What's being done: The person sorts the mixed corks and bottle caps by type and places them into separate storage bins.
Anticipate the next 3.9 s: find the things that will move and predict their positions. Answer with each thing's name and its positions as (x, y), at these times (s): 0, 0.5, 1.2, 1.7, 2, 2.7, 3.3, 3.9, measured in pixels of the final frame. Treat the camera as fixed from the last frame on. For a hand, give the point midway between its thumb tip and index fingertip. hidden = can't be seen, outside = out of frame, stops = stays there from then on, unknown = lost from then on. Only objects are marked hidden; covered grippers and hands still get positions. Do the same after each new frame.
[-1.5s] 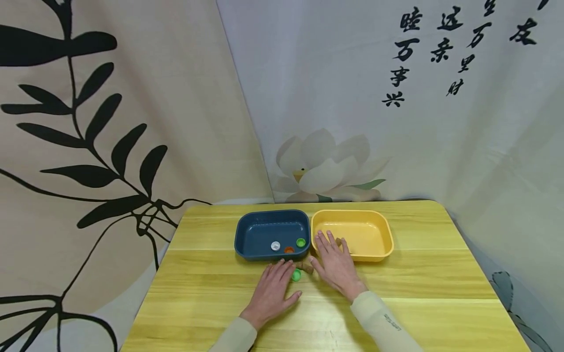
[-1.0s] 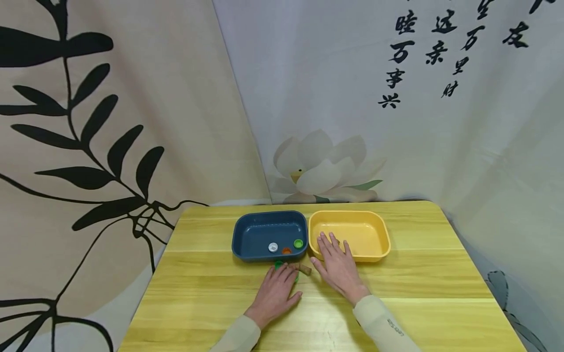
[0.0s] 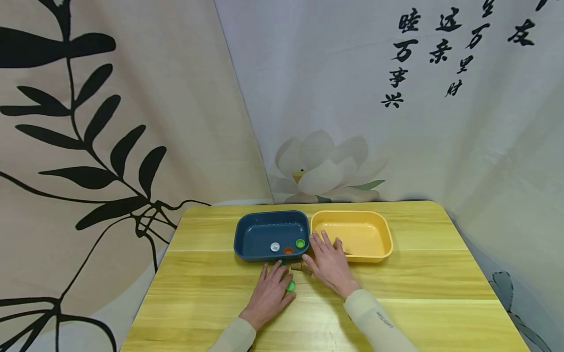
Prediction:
light green bottle cap: (291, 286) (289, 287) (271, 254) (264, 239) (265, 237) stops
left hand: (289, 284) (285, 286) (268, 254) (261, 238) (261, 236) (263, 233) (265, 247) (279, 272)

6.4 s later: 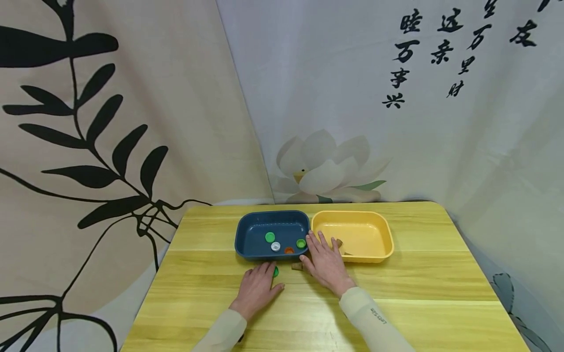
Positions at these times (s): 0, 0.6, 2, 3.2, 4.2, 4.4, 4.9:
dark green bottle cap: (275, 272) (273, 279) (255, 240) (259, 230) stops
light brown cork: hidden hidden hidden (308, 270) (308, 271) (315, 272) (342, 259)
left hand: (273, 273) (269, 277) (252, 238) (258, 254) (273, 256) (285, 252) (312, 254)

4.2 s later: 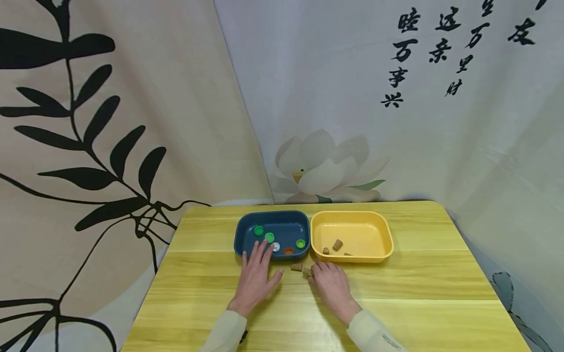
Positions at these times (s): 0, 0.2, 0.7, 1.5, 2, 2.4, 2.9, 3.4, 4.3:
light brown cork: (308, 272) (315, 273) (341, 259) (356, 238) (350, 237) (355, 249) stops
left hand: (272, 257) (284, 253) (312, 254) unknown
right hand: (307, 274) (313, 274) (339, 262) (353, 241) (348, 241) (354, 236) (373, 232) stops

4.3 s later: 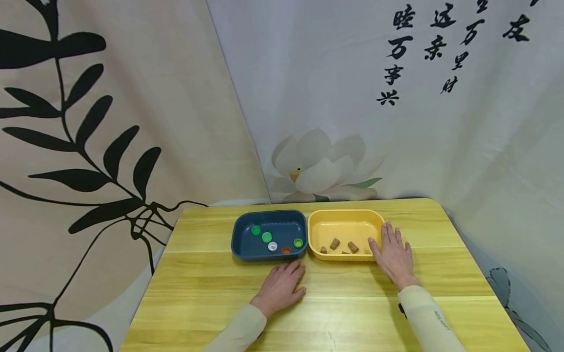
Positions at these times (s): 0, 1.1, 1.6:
brown cork: hidden (306, 283) (316, 275)

